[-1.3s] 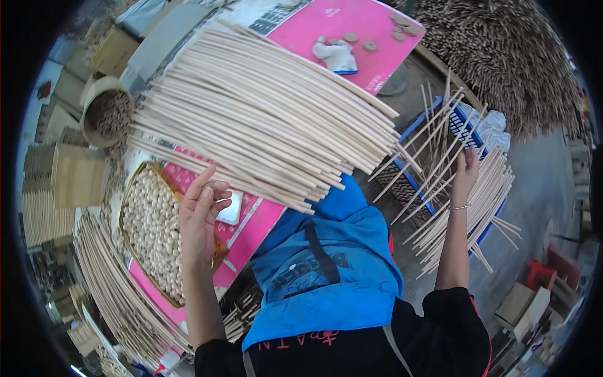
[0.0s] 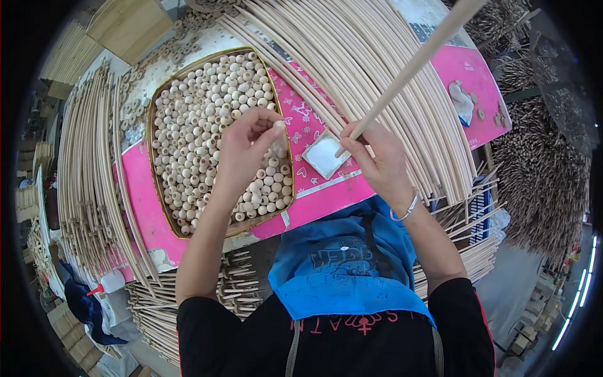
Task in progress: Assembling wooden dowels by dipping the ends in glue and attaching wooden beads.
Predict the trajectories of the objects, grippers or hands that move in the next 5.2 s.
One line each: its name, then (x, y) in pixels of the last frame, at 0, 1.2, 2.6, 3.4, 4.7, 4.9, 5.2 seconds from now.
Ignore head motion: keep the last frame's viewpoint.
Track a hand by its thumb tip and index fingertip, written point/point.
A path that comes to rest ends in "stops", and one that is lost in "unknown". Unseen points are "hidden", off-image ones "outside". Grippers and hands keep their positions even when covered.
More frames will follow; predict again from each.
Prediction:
long wooden dowel: (403, 80) (468, 122) (476, 178) (295, 183) (451, 148) (440, 150) (460, 172)
round wooden bead: (279, 125) (325, 145) (340, 126) (153, 175) (483, 47) (457, 53) (484, 73)
left hand: (277, 132)/(277, 122) (318, 147)/(326, 134) (339, 128)/(339, 119) (148, 178)/(147, 156) (455, 111)/(445, 91) (497, 77)/(492, 74) (496, 78)/(491, 84)
right hand: (345, 141)/(348, 136) (415, 125)/(404, 122) (419, 145)/(406, 133) (432, 203)/(431, 189) (435, 242)/(435, 236) (429, 247)/(429, 241) (424, 242)/(423, 237)

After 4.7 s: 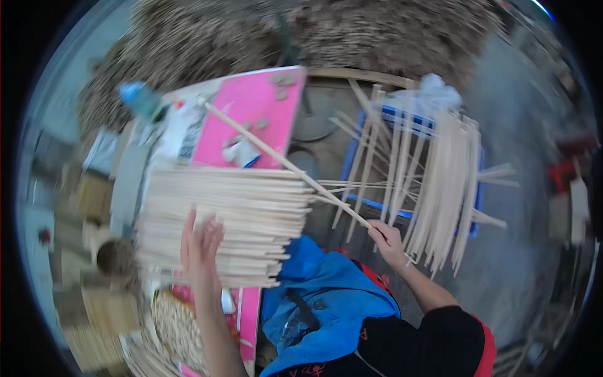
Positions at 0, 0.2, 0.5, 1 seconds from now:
long wooden dowel: (294, 170) (290, 184) (291, 198) (314, 175)
round wooden bead: (202, 102) (206, 131) (200, 143) (241, 109)
left hand: (198, 226)/(199, 206) (187, 153)/(200, 135) (194, 143)/(213, 133) (251, 107)/(246, 99)
right hand: (377, 230)/(374, 225) (375, 242)/(371, 237) (368, 243)/(365, 240) (374, 240)/(372, 236)

